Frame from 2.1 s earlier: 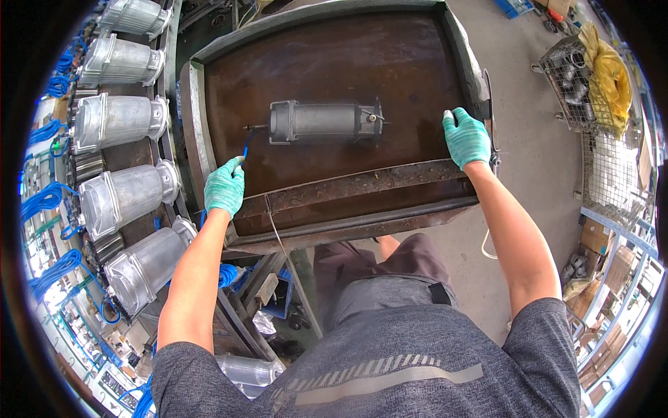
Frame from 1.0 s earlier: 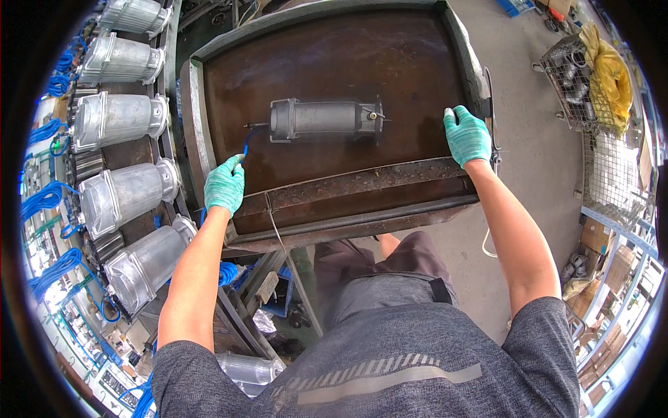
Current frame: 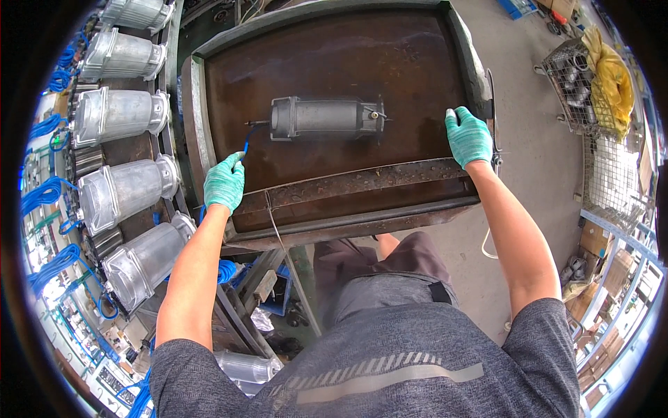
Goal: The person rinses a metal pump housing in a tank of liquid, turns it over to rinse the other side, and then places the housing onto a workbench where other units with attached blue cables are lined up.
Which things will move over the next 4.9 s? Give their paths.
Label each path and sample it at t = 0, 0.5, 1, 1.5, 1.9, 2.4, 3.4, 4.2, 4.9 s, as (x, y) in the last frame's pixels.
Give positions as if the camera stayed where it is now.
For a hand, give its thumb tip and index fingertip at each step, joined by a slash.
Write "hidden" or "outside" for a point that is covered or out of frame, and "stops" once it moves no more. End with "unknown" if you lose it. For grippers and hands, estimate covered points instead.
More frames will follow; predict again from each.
coiled blue cable: (225, 271) (226, 271) (226, 271) (226, 272) (227, 271) (226, 271) (226, 271) (199, 270) (202, 270)
right hand: (450, 111)/(457, 118) (451, 110)/(456, 118) (451, 110)/(458, 118) (451, 110)/(457, 117) (451, 110)/(457, 118) (451, 110)/(458, 118) (452, 109)/(459, 116) (384, 111)/(403, 111) (392, 108)/(406, 113)

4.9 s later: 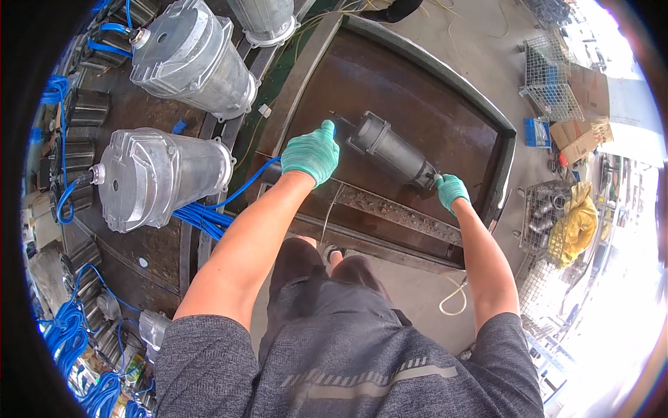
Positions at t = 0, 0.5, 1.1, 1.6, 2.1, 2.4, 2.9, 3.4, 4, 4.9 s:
silver metal pump housing: (394, 152) (395, 151) (392, 151) (393, 151) (401, 158) (409, 162) (420, 174) (474, 188) (476, 233) (376, 237)
coiled blue cable: (205, 218) (202, 223) (204, 224) (206, 224) (204, 229) (205, 232) (201, 235) (173, 246) (156, 339) (186, 307)
left hand: (328, 140)/(323, 132) (328, 140)/(324, 131) (327, 140)/(323, 131) (328, 140)/(324, 130) (330, 137)/(325, 130) (330, 138)/(326, 129) (337, 139)/(330, 130) (351, 142)/(336, 137) (320, 156)/(306, 154) (227, 239)/(234, 244)
right hand: (437, 176)/(440, 183) (436, 175)/(439, 182) (437, 175)/(438, 182) (436, 175)/(439, 181) (447, 169)/(451, 173) (452, 173)/(453, 174) (461, 175)/(457, 175) (537, 199)/(534, 199) (563, 258)/(553, 254) (441, 247)/(434, 246)

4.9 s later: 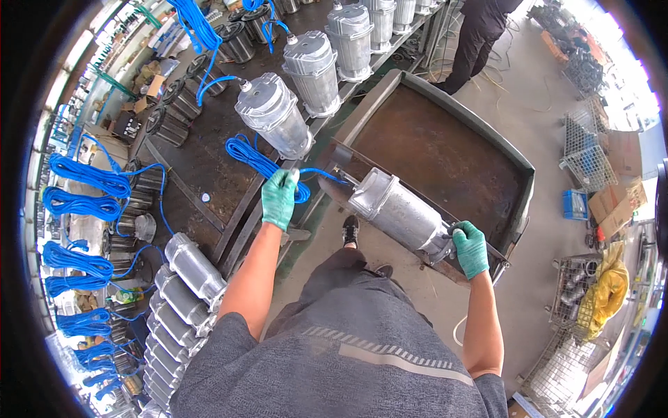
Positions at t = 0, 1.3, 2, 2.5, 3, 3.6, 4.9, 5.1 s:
coiled blue cable: (259, 165) (243, 161) (233, 148) stops
left hand: (295, 173)/(297, 182) (280, 206)/(273, 206) (348, 181)/(349, 173) (352, 172)/(349, 169) (354, 170)/(347, 178) (348, 167)/(342, 171) (336, 157)/(332, 171) (332, 150)/(326, 163)

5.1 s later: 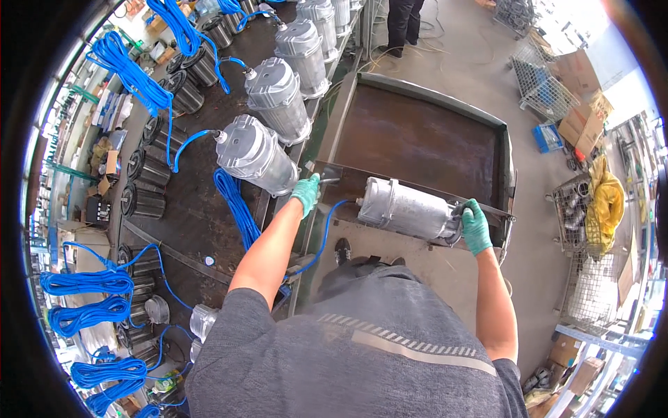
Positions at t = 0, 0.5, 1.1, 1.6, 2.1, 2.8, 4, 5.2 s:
left hand: (319, 172)/(318, 186) (351, 196)/(343, 187) (378, 210)/(360, 196) (374, 210)/(362, 203) (375, 209)/(363, 202) (373, 209)/(365, 202) (372, 209)/(360, 200) (232, 217)/(219, 215)
right hand: (464, 212)/(459, 211) (461, 213)/(466, 207) (470, 220)/(460, 216) (458, 225)/(461, 221) (460, 228)/(476, 222) (465, 213)/(472, 211) (463, 216)/(460, 211) (501, 247)/(502, 249)

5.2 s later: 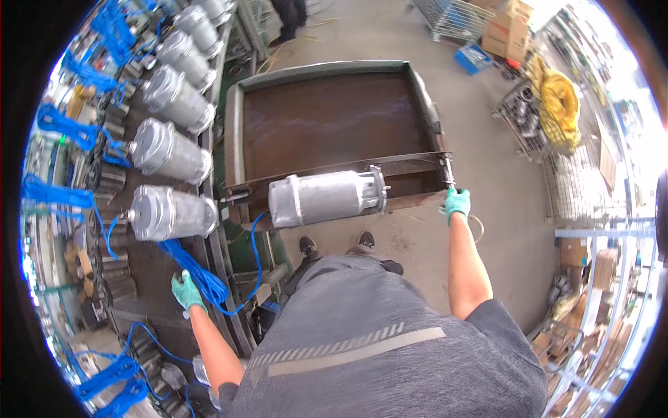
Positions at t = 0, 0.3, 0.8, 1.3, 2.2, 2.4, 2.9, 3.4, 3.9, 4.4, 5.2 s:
silver metal pump housing: (326, 198) (326, 198) (325, 197) (312, 217) (212, 350) (211, 346) (207, 345) stops
coiled blue cable: (196, 272) (197, 268) (146, 308) (107, 351) outside outside outside outside (91, 395) (90, 388) (88, 366)
left hand: (185, 267)/(176, 270) (204, 261)/(194, 266) (156, 304)/(156, 295) unknown
right hand: (453, 188)/(455, 190) (408, 178)/(409, 183) (391, 166)/(388, 178) (371, 180)/(366, 187) (243, 325)/(246, 322) (248, 324)/(251, 321) (244, 323)/(250, 316) (269, 300)/(264, 294) (303, 234)/(307, 238) (323, 214)/(325, 219) (326, 210)/(328, 215)

